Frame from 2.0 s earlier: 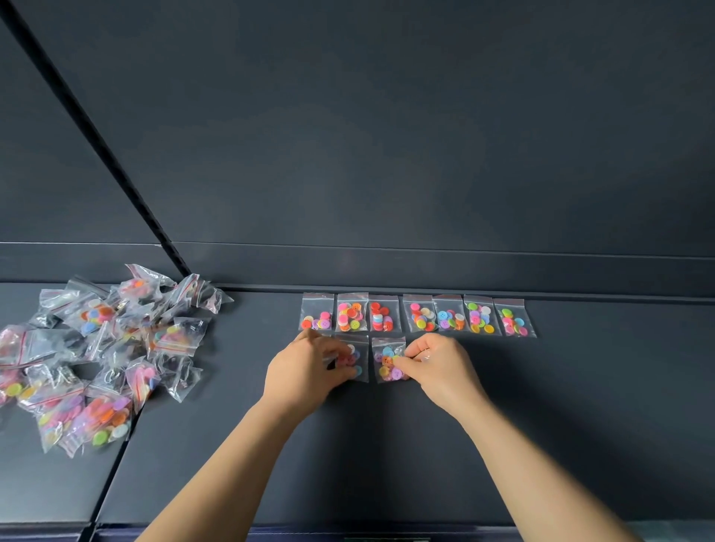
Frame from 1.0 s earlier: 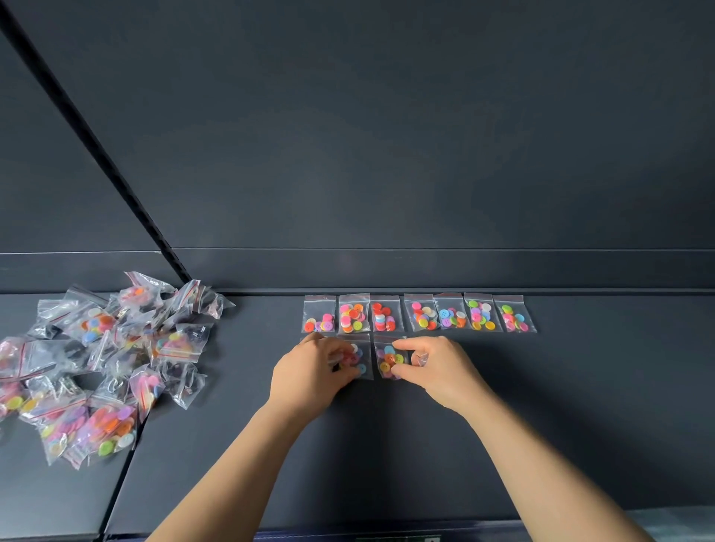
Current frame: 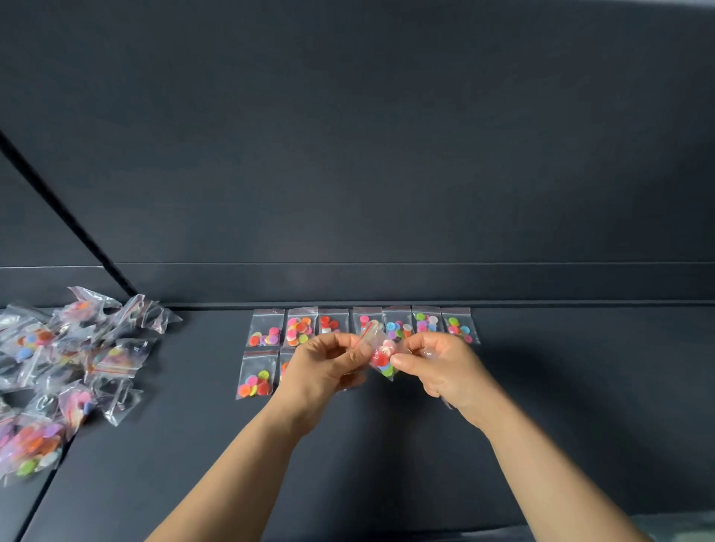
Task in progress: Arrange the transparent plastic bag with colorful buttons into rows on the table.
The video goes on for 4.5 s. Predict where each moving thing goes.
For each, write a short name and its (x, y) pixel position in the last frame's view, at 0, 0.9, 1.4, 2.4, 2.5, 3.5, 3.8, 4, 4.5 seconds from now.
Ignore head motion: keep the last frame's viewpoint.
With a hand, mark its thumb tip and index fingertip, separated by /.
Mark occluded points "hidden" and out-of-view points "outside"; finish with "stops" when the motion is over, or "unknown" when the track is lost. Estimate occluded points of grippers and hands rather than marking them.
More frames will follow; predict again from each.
clear bag of green and pink buttons: (382, 351) (374, 371) (371, 370) hidden hidden (371, 370) stops
clear bag of pink, orange and blue buttons: hidden hidden hidden (429, 351) (425, 351) (406, 371) stops
left hand: (372, 348)/(371, 352) (343, 373)/(340, 353) (346, 372)/(340, 350) (420, 342)/(413, 341) (414, 347)/(412, 351) (382, 367)/(379, 352) (385, 369)/(378, 351) (381, 370)/(378, 351) (333, 353)/(334, 351)
right hand: (390, 358)/(396, 359) (383, 366)/(381, 368) (368, 368)/(376, 362) (435, 354)/(438, 354) (433, 354)/(437, 356) (406, 367)/(402, 350) (402, 367)/(404, 342) (402, 367)/(403, 340) (426, 337)/(423, 326)

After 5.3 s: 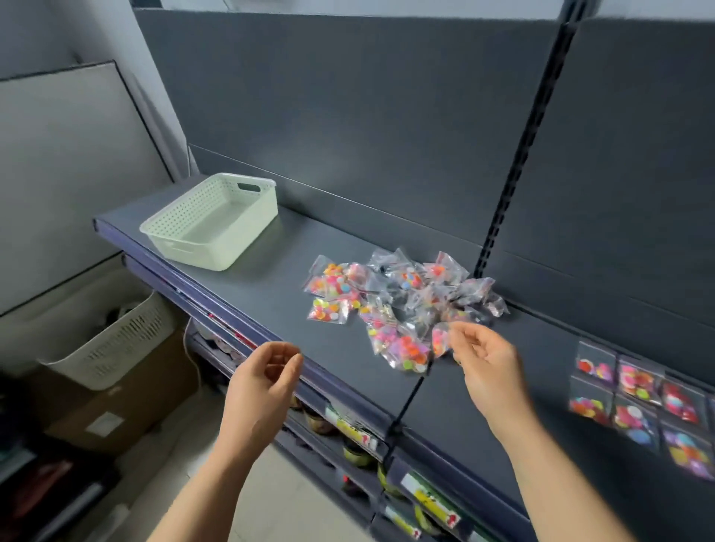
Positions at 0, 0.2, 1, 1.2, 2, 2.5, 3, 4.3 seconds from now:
clear bag of yellow, orange and white buttons: (327, 310) (327, 310) (327, 310) (327, 310) (318, 311) (363, 298) (583, 464) outside
clear bag of pink, white and teal buttons: hidden hidden (334, 278) (339, 280) hidden hidden outside outside
clear bag of orange, yellow and pink buttons: (326, 269) (326, 269) (326, 269) (326, 269) (302, 257) (332, 263) (482, 390) outside
clear bag of yellow, orange and blue buttons: hidden hidden (291, 279) (278, 257) (278, 256) (300, 258) hidden hidden
left hand: (302, 355)/(303, 352) (279, 315)/(280, 315) (285, 270)/(283, 273) (270, 250)/(268, 249) (294, 255)/(286, 262) (320, 263)/(310, 264) (490, 355)/(487, 371) outside
right hand: (450, 332)/(447, 328) (408, 309)/(405, 306) (332, 278)/(329, 268) (333, 284)/(328, 270) (326, 302)/(342, 310) (375, 298)/(380, 301) (612, 477)/(608, 475) outside

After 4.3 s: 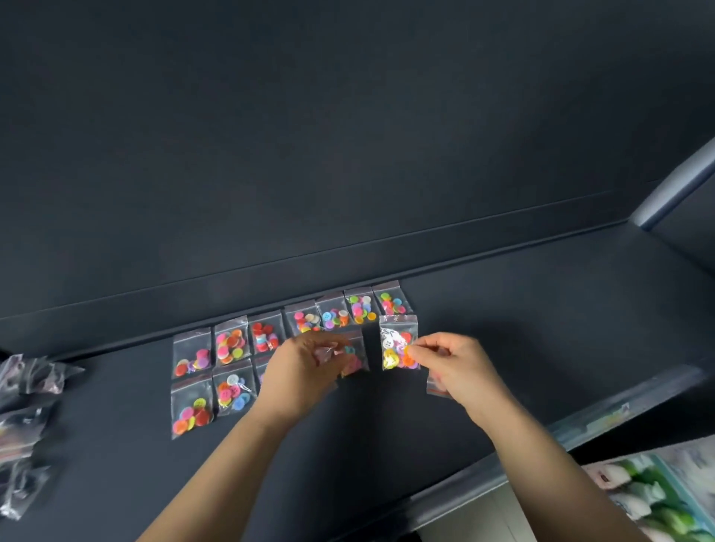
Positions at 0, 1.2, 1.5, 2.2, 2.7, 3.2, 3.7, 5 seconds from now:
clear bag of yellow, orange and white buttons: (398, 343) (380, 348) (379, 346) (385, 348) stops
clear bag of pink, white and teal buttons: (438, 383) (417, 372) (416, 372) (420, 361) (422, 322) (426, 332) (416, 339) (415, 337)
left hand: (349, 352)/(349, 344) (359, 359)/(355, 349) (358, 359)/(355, 349) (362, 354)/(356, 341) (407, 318)/(408, 331) (413, 319)/(411, 326) (392, 344)/(389, 336) (319, 376)/(317, 379)
right hand: (408, 348)/(407, 349) (385, 349)/(383, 327) (385, 344)/(383, 323) (395, 326)/(390, 318) (430, 319)/(425, 303) (437, 332)/(441, 324) (421, 335)/(415, 326) (339, 366)/(340, 367)

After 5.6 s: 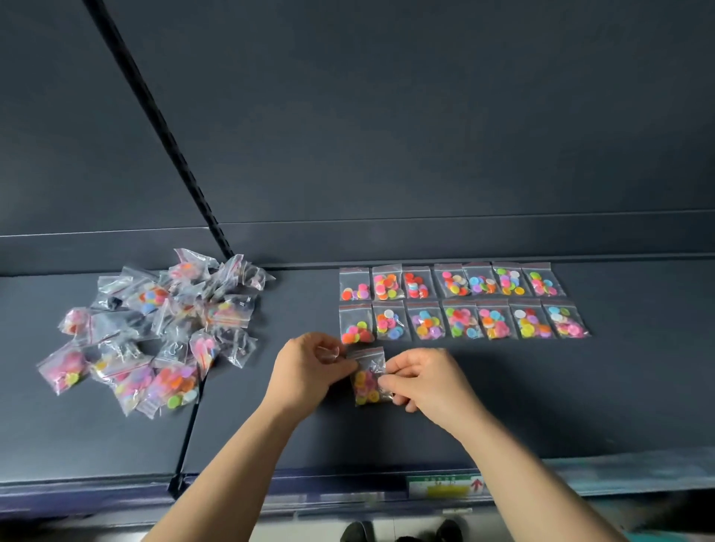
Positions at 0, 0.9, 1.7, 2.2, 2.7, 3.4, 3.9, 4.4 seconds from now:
clear bag of yellow, orange and blue buttons: (327, 353) (318, 348) (405, 358) (400, 371) stops
left hand: (358, 363)/(343, 353) (318, 321)/(336, 331) (394, 335)/(399, 336) (366, 374)/(363, 353) (364, 370)/(362, 351) (358, 363)/(353, 347) (123, 387)/(123, 391) outside
right hand: (381, 380)/(383, 375) (377, 361)/(382, 370) (415, 352)/(416, 350) (415, 369)/(413, 366) (411, 371)/(402, 345) (417, 358)/(411, 335) (324, 317)/(319, 306) (140, 317)/(139, 315)

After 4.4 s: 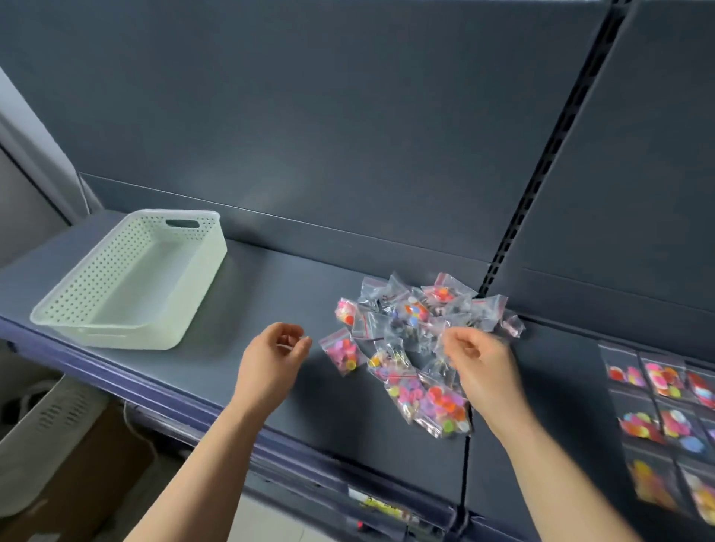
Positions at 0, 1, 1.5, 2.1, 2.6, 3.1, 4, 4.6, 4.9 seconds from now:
clear bag of mostly pink buttons: (407, 394) (407, 394) (407, 394) (407, 391) (439, 390) outside outside outside outside
clear bag of blue and orange buttons: (412, 314) (412, 312) (408, 304) (427, 392) (494, 404) outside outside outside outside
clear bag of red and pink buttons: (346, 312) (343, 313) (322, 310) (324, 346) (391, 356) (630, 467) (688, 458) (689, 475) outside
clear bag of pink, purple and yellow buttons: (342, 351) (326, 298) (304, 300) (310, 333) hidden hidden hidden hidden hidden
left hand: (308, 336)/(302, 333) (348, 306)/(322, 306) (325, 301)/(321, 298) (331, 337)/(335, 336) (427, 382)/(422, 380) (699, 508)/(679, 517) outside outside outside
right hand: (444, 335)/(439, 332) (415, 302)/(418, 294) (420, 301)/(417, 303) (403, 405)/(411, 395) (444, 409)/(463, 391) outside outside outside outside

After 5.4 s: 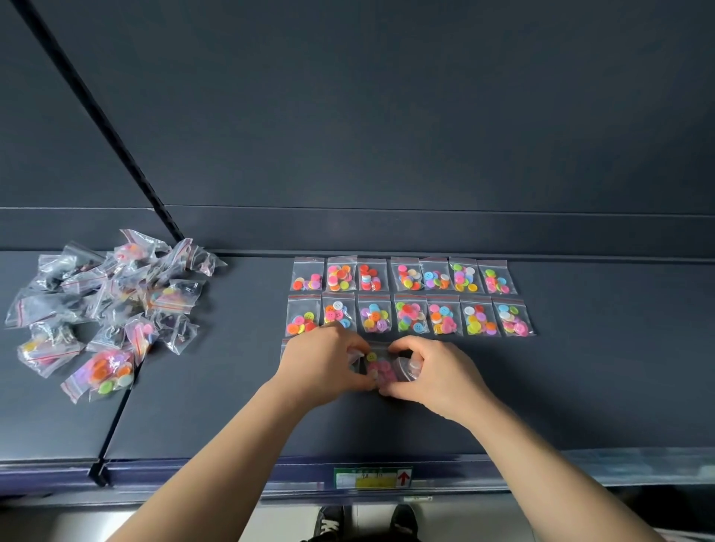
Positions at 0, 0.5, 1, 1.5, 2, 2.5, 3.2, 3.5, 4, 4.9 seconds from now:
clear bag of blue and orange buttons: (410, 365) (420, 346) (401, 321) (408, 365) (429, 349) (433, 343) (422, 366) (421, 366) (421, 373) (421, 373)
clear bag of red and pink buttons: hidden hidden hidden (330, 354) (341, 342) hidden hidden hidden (414, 319) (492, 328)
left hand: (381, 375)/(372, 342) (371, 340)/(366, 328) (378, 317)/(372, 310) (351, 364)/(347, 343) (371, 352)/(362, 337) (420, 326)/(420, 343) (396, 368)/(384, 343) (394, 366)/(382, 340) (408, 312)/(407, 286) (499, 337)/(485, 336)
right hand: (376, 387)/(385, 347) (395, 352)/(398, 334) (382, 320)/(385, 315) (382, 378)/(383, 349) (422, 325)/(407, 342) (437, 350)/(440, 337) (430, 362)/(429, 354) (429, 363)/(427, 352) (439, 325)/(436, 326) (481, 340)/(489, 313)

